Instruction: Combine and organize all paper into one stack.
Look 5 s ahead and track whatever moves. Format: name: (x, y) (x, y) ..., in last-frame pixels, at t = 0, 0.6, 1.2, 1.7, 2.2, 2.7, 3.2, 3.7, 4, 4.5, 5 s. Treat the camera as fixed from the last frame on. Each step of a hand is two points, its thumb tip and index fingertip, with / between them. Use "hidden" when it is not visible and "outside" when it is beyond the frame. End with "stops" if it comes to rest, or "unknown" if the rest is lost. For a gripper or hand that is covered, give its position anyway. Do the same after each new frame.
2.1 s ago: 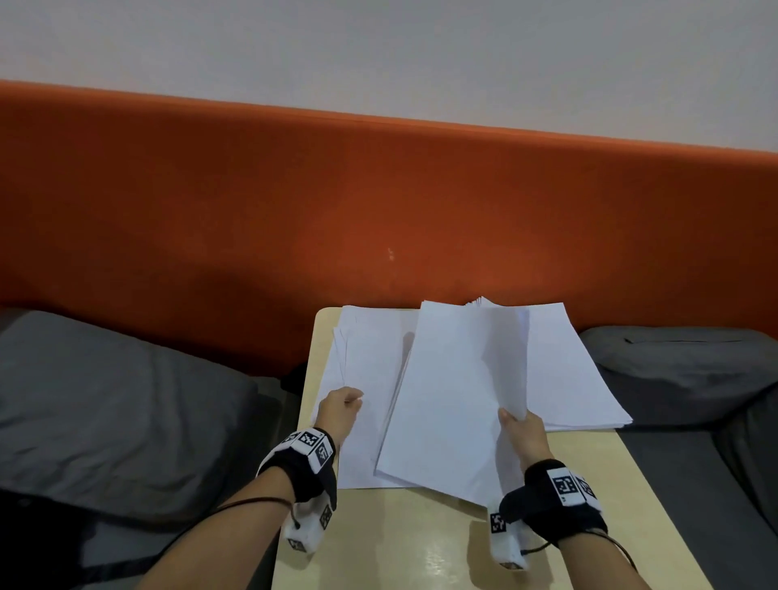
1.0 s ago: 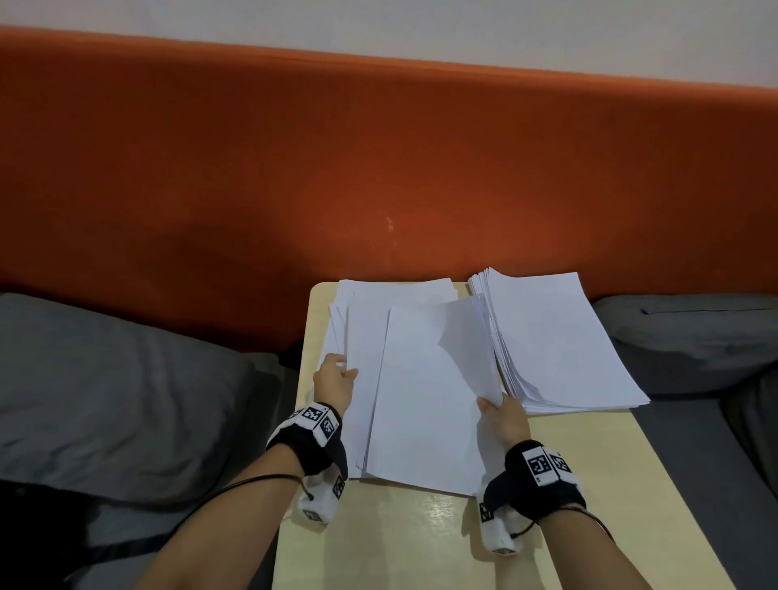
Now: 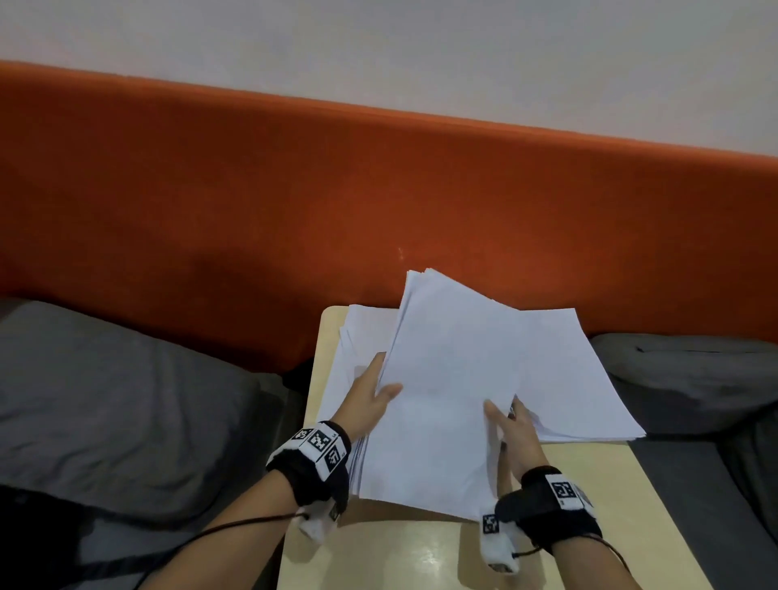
sheaf of white paper: (444, 395) (438, 385) (441, 385) (438, 367) (460, 410) (440, 432) (441, 429) (442, 418) (458, 374) (442, 368) (439, 379)
loose pile of white paper: (362, 365) (362, 365) (362, 365) (362, 365) (362, 365) (378, 370) (373, 370) (367, 357) stops
left hand: (399, 378)/(387, 345) (380, 321)/(372, 309) (394, 301)/(385, 294) (383, 390)/(385, 384) (361, 393)/(360, 389) (371, 391)/(368, 385) (383, 394)/(372, 383) (407, 397)/(395, 368) (413, 360)/(413, 334) (386, 327)/(383, 311) (375, 296)/(379, 310)
right hand: (484, 401)/(499, 391) (486, 360)/(496, 352) (497, 343)/(501, 333) (485, 379)/(483, 379) (501, 410)/(506, 407) (482, 425)/(487, 435) (479, 425)/(489, 426) (476, 417)/(487, 410) (492, 372)/(497, 378) (483, 355)/(491, 352) (503, 328)/(504, 328)

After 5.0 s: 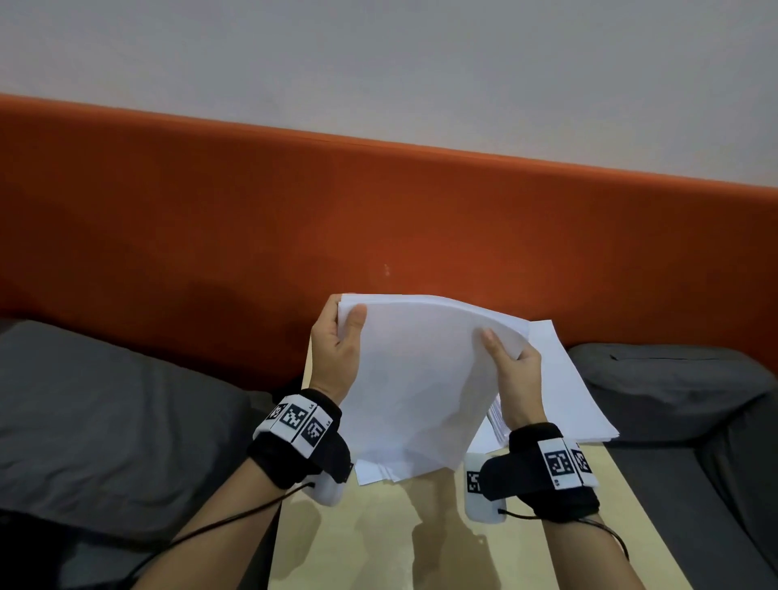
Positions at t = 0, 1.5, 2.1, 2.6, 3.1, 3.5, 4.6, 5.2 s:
sheaf of white paper: (419, 377) (436, 424) (430, 392) (443, 330) (430, 364) (428, 372) (435, 415) (434, 414)
loose pile of white paper: (387, 468) (366, 371) (400, 435) (400, 435) (400, 435) (400, 435) (370, 368) (372, 362)
left hand: (360, 302)/(364, 313) (378, 387)/(370, 378) (396, 359)/(391, 359) (381, 319)/(385, 309) (368, 298)/(381, 297) (379, 371)/(381, 357) (369, 388)/(352, 377) (380, 380)/(371, 378)
right hand: (477, 330)/(477, 330) (477, 411)/(484, 419) (463, 388)/(466, 392) (479, 342)/(481, 334) (478, 336)/(480, 335) (465, 384)/(466, 383) (480, 409)/(476, 405) (481, 411)/(477, 409)

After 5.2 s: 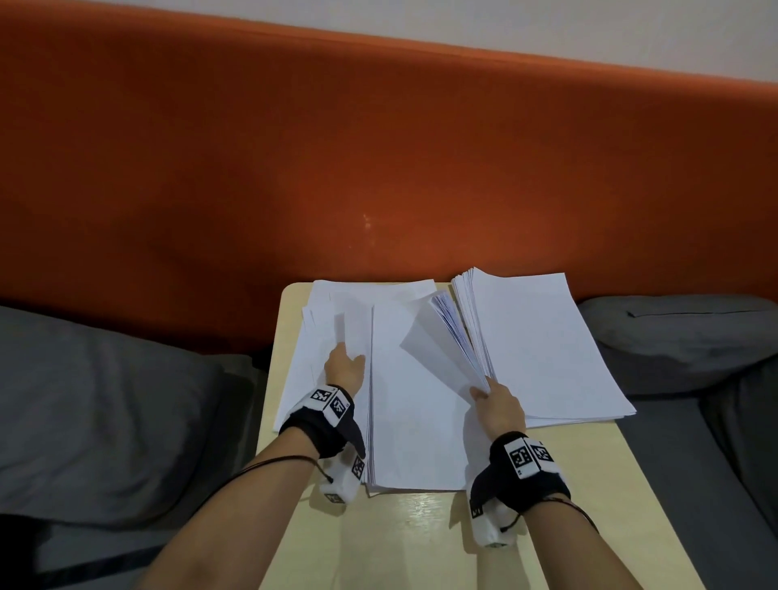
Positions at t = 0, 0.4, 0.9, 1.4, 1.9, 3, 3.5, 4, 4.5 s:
sheaf of white paper: (425, 392) (420, 380) (447, 353) (427, 375) (431, 365) (429, 368) (446, 307) (430, 345) (424, 362)
loose pile of white paper: (343, 353) (369, 503) stops
left hand: (362, 355)/(352, 351) (394, 372)/(373, 350) (405, 338)/(396, 322) (375, 296)/(380, 290) (387, 351)/(386, 340) (397, 360)/(392, 340) (379, 305)/(387, 294) (374, 261)/(378, 264) (378, 326)/(348, 269)
right hand: (479, 389)/(475, 384) (461, 378)/(464, 375) (487, 353)/(491, 335) (492, 333)/(494, 333) (470, 367)/(477, 356) (466, 357)/(472, 358) (484, 313)/(487, 300) (505, 304)/(511, 289) (471, 351)/(499, 323)

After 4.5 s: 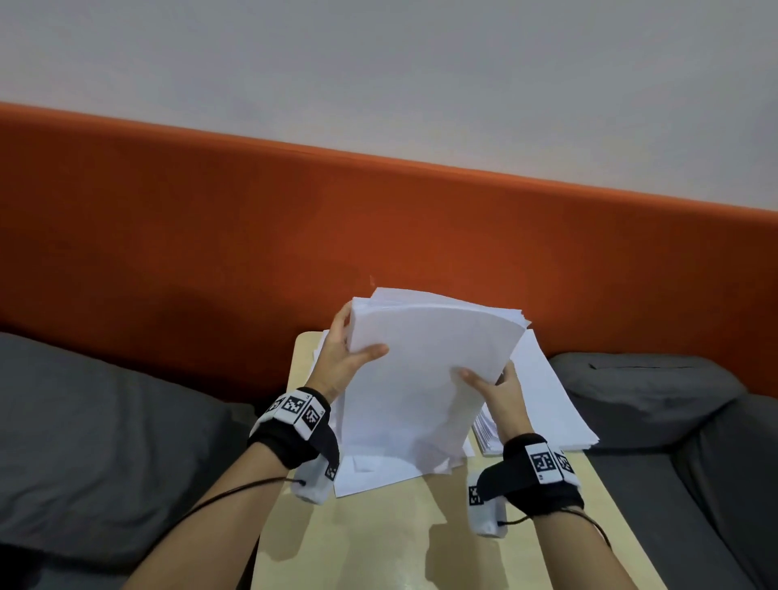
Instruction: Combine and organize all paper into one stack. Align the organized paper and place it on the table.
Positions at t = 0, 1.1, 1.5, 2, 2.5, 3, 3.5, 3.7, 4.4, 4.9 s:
sheaf of white paper: (419, 377) (439, 355) (445, 363) (438, 376) (518, 308) (559, 330) (531, 378) (523, 382) stops
thick stack of white paper: (545, 397) (545, 397) (545, 397) (545, 397) (545, 397) (545, 397) (545, 397) (545, 397) (519, 385) (517, 389)
left hand: (386, 347)/(365, 306) (380, 345)/(375, 331) (378, 362)/(378, 346) (386, 384)/(373, 364) (444, 361)/(445, 350) (516, 367)/(506, 370) (490, 437)/(480, 448) (483, 446)/(474, 452) (498, 419)/(462, 387) (441, 388)/(421, 363)
right hand: (455, 369)/(475, 351) (472, 358)/(478, 352) (467, 380)/(474, 379) (455, 412)/(460, 407) (543, 368)/(541, 361) (590, 375)/(586, 373) (565, 403)/(566, 410) (565, 401)/(568, 407) (545, 412)/(552, 410) (517, 379)/(538, 364)

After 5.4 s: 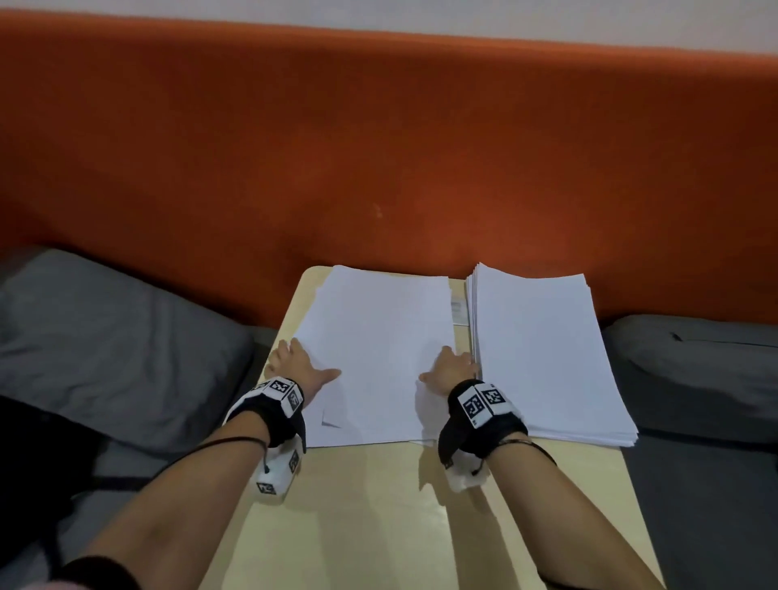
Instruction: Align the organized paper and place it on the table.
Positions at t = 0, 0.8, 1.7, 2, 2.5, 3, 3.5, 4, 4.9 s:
loose pile of white paper: (379, 359) (380, 407) (383, 468) (374, 459) (374, 459) (374, 459) (374, 459) (374, 459) (361, 465)
thin bunch of white sheets: hidden hidden (382, 449) (396, 422) (411, 407) (406, 514) (404, 494) stops
left hand: (337, 369)/(290, 338) (326, 414)/(308, 393) (329, 428)/(324, 385) (343, 388)/(352, 366) (304, 328)/(339, 324) (323, 407)/(321, 387) (321, 386)/(323, 379) (329, 392)/(328, 370) (331, 375)/(322, 391)
right hand: (421, 374)/(446, 352) (418, 428)/(446, 394) (431, 451)/(431, 441) (446, 437)/(449, 413) (459, 388)/(469, 379) (442, 458)/(454, 456) (452, 444)/(462, 443) stops

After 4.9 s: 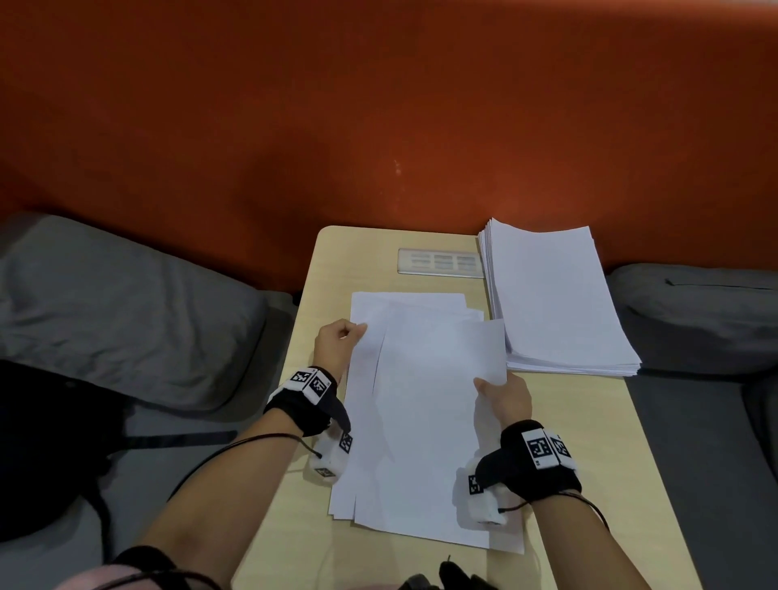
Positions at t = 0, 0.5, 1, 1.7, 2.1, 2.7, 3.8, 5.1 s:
thin bunch of white sheets: (435, 426) (429, 423) (429, 423) (427, 424) (427, 425) (426, 379) (449, 378) (422, 427)
left hand: (363, 326)/(358, 341) (358, 319)/(373, 330) (362, 330)/(361, 316) (376, 346)/(358, 316) (370, 346)/(358, 321) (374, 305)/(391, 295) (344, 260)/(358, 254) (386, 344)/(386, 329)
right hand: (478, 380)/(483, 381) (468, 376)/(476, 373) (469, 376)/(475, 375) (471, 376)/(475, 376) (471, 377)/(476, 375) (479, 342)/(495, 328) (505, 317)/(498, 319) (481, 382)/(479, 381)

